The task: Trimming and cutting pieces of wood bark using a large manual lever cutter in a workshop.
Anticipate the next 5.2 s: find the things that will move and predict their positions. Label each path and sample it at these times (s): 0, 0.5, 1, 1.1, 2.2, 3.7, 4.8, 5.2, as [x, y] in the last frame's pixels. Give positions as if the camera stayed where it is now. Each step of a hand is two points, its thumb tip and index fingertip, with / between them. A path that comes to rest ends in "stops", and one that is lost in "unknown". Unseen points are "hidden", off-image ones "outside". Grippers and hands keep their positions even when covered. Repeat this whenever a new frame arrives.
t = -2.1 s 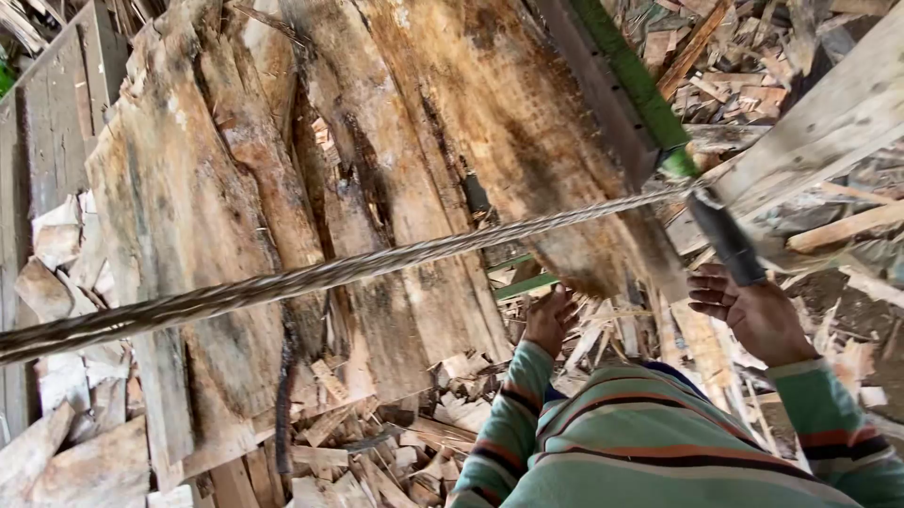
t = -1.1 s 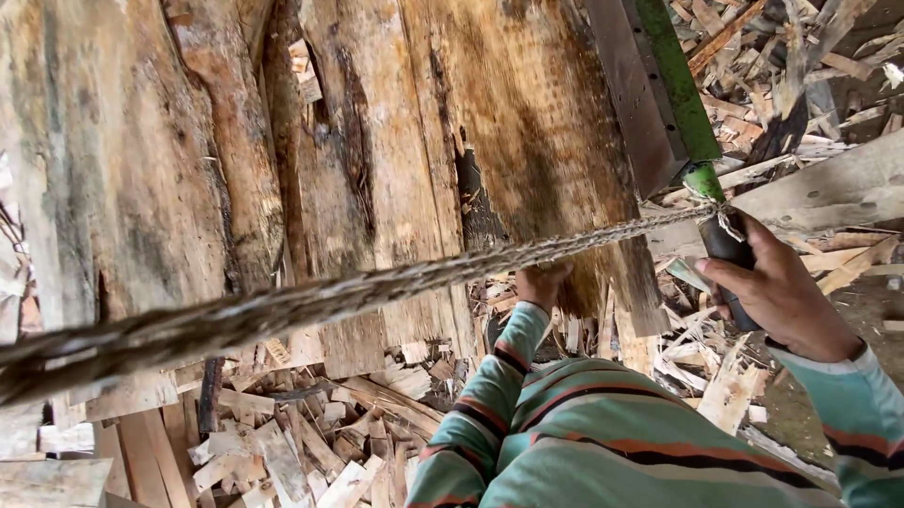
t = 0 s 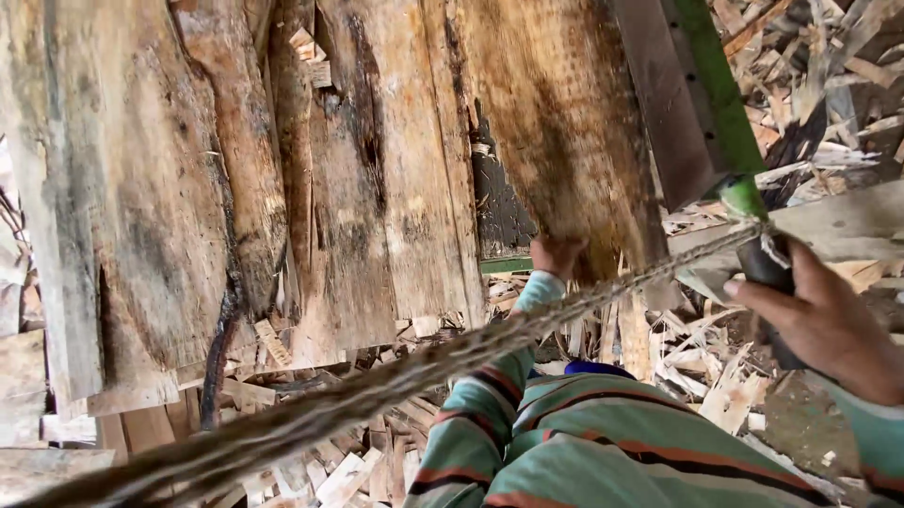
green cutter lever with blade and black handle: [713, 141] [703, 144] [647, 143] [652, 135] [724, 141] stops
golden-brown bark sheet: [562, 134] [563, 133] [555, 125] [546, 117] [551, 143] [561, 130] [582, 141] [594, 140]
bark sheet with dark streak: [388, 162] [388, 162] [388, 162] [388, 162] [375, 166] [395, 153] [374, 188] [392, 169]
left hand: [586, 237]/[572, 232] [582, 233]/[569, 227] [580, 236]/[569, 226] [580, 236]/[568, 225] [363, 309]/[310, 306] [432, 351]/[441, 341] [377, 372]/[380, 378] [485, 194]/[456, 173]
right hand: [724, 288]/[749, 249] [713, 300]/[733, 252] [645, 308]/[662, 290] [657, 298]/[675, 285] [609, 251]/[615, 235] [607, 260]/[614, 254] [654, 275]/[682, 280] [653, 278]/[646, 275]

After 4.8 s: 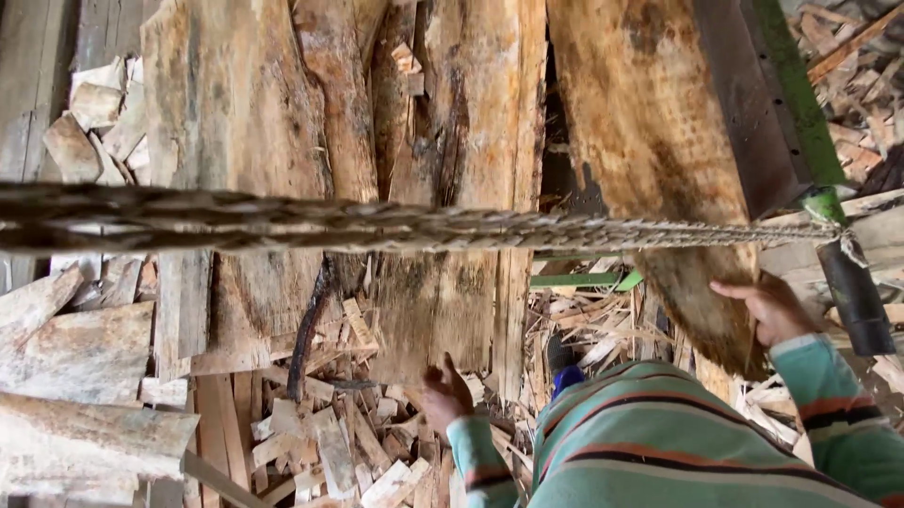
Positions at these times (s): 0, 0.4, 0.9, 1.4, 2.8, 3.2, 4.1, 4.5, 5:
green cutter lever with blade and black handle: [791, 148] [791, 148] [791, 148] [791, 148] [791, 148] [791, 148] [797, 160] [810, 162] [810, 169]
golden-brown bark sheet: [653, 155] [667, 151] [709, 196] [712, 182] [635, 114] [637, 161] [635, 167] [639, 152] [641, 139]
bark sheet with dark streak: [463, 176] [475, 168] [472, 155] [470, 179] stops
left hand: [441, 352]/[441, 360] [555, 198]/[528, 178] [550, 193]/[523, 176] [692, 250]/[680, 246] [689, 189]/[666, 148] [597, 300]/[579, 283] [621, 306]/[607, 281] [619, 258]/[615, 244] [628, 220]/[615, 198]
right hand: [723, 288]/[753, 296] [723, 286]/[715, 286] [739, 355]/[735, 337] [729, 333]/[734, 314] [646, 325]/[653, 275] [650, 327]/[634, 301] [815, 304]/[823, 288] [826, 301]/[838, 280] [830, 302]/[842, 284]

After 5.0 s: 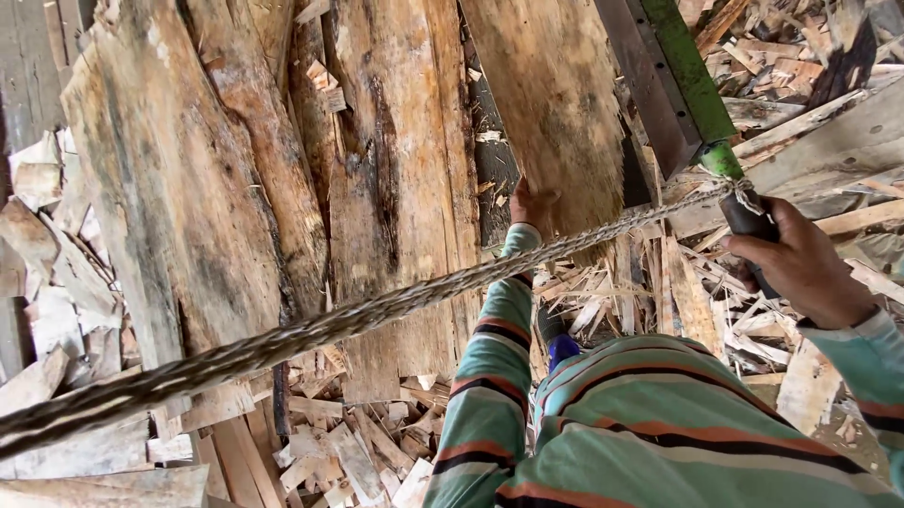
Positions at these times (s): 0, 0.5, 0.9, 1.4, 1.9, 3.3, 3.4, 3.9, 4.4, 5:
green cutter lever with blade and black handle: [689, 113] [657, 124] [682, 102] [688, 103] [688, 103] [684, 115] [686, 114] [688, 119] [682, 125] [676, 128]
golden-brown bark sheet: [548, 106] [555, 110] [536, 112] [534, 119] [544, 133] [405, 201] [399, 198] [403, 186] [393, 170] [402, 176]
left hand: [555, 189]/[539, 170] [556, 189]/[535, 174] [542, 234]/[538, 224] [527, 253]/[526, 236] [478, 180]/[502, 183] [467, 200]/[468, 194] [446, 201]/[448, 192] [458, 199]/[456, 194] [436, 172]/[433, 172] [453, 179]/[459, 176]
right hand: [726, 242]/[736, 221] [692, 267]/[709, 249] [730, 262]/[750, 262] [586, 296]/[595, 251] [600, 271]/[599, 237] [712, 234]/[727, 199] [709, 235]/[727, 194] [710, 235]/[731, 190] [704, 234]/[727, 218] [693, 237]/[722, 218]

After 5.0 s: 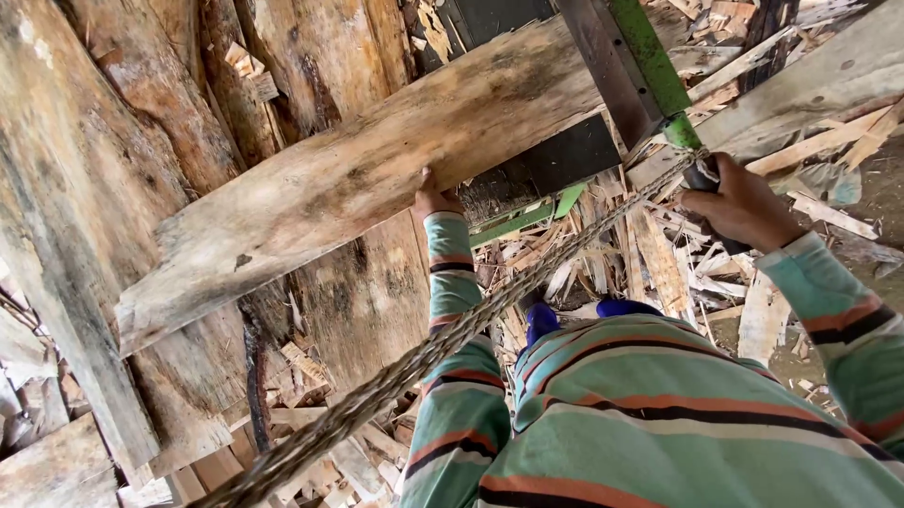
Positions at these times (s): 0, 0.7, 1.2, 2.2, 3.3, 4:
green cutter lever with blade and black handle: [653, 87] [665, 55] [605, 77] [635, 48] [642, 60] [658, 53]
golden-brown bark sheet: [367, 172] [369, 174] [365, 189] [449, 127] [416, 134] [329, 186]
left hand: [422, 168]/[428, 164] [423, 167]/[429, 162] [432, 181]/[439, 175] [425, 202]/[430, 190] [370, 242]/[376, 245] [396, 233]/[404, 223]
right hand: [682, 198]/[705, 175] [710, 183]/[738, 152] [650, 229]/[667, 220] [687, 188]/[721, 181] [684, 190]/[719, 185] [687, 179]/[709, 182]

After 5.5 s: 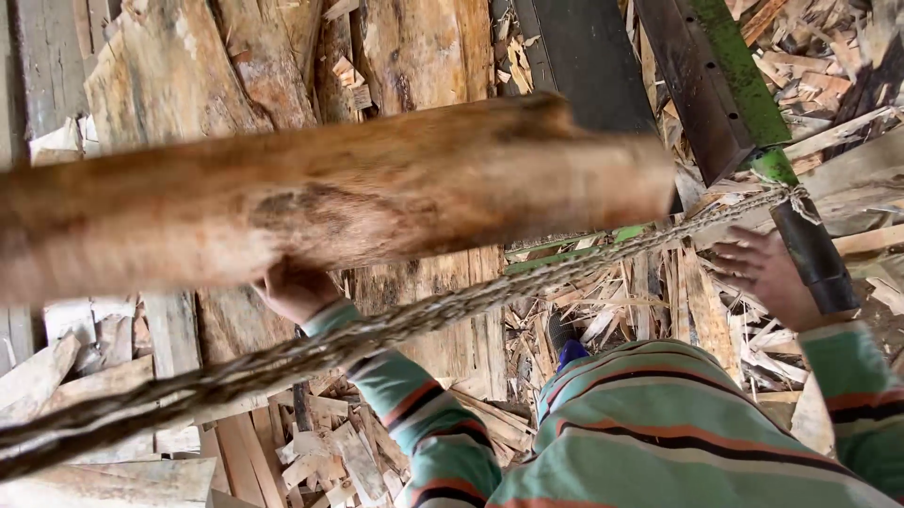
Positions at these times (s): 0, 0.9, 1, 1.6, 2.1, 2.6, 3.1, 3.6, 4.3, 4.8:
green cutter lever with blade and black handle: [742, 120] [742, 120] [742, 120] [735, 123] [725, 131] [726, 127] [742, 138] [759, 112] [768, 129] [762, 138]
golden-brown bark sheet: [332, 198] [591, 152] [588, 147] [599, 125] [593, 120] [591, 124] [596, 138] [590, 113] [588, 122] [592, 133]
left hand: [279, 248]/[293, 234] [579, 294]/[586, 286] [584, 285]/[581, 277] [595, 237]/[588, 233] [599, 220]/[587, 220] [598, 220]/[587, 225] [598, 230]/[589, 232] [583, 226]/[582, 230] [551, 212]/[567, 203] [572, 231]/[579, 221]
right hand: [778, 230]/[731, 232] [626, 279]/[624, 270] [639, 280]/[636, 266] [762, 244]/[769, 223] [752, 250]/[756, 228] [754, 241]/[764, 221] [760, 247]/[771, 224] [768, 252]/[799, 256] [769, 232]/[790, 233] [759, 226]/[776, 225]

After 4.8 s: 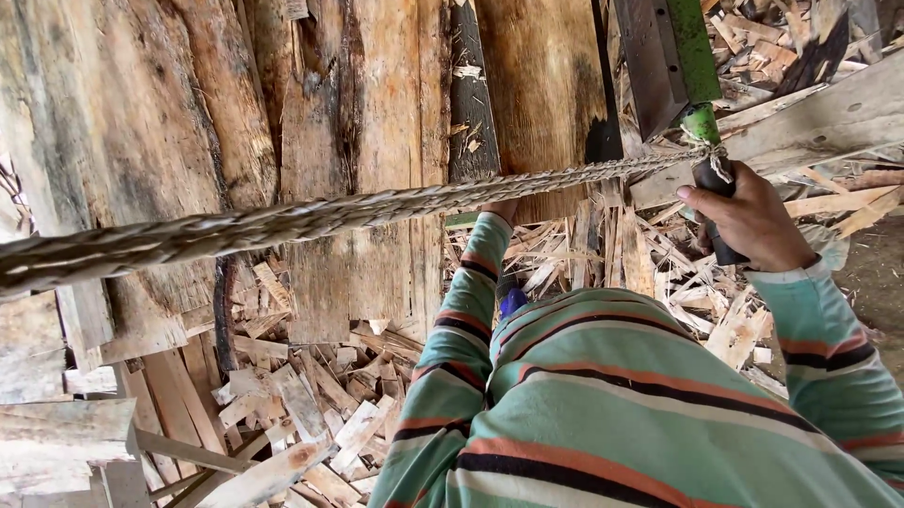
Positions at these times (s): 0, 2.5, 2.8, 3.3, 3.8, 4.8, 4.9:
green cutter lever with blade and black handle: [682, 92] hidden [534, 92] stops
bark sheet with dark streak: [367, 134] [354, 150] [370, 159] [430, 136] [449, 142] [458, 154] [458, 154]
left hand: [518, 193]/[526, 184] [317, 261]/[322, 260] [330, 254]/[335, 248] [476, 247]/[472, 233] [460, 237]/[408, 210] [473, 168]/[422, 162] [471, 159]/[423, 154]

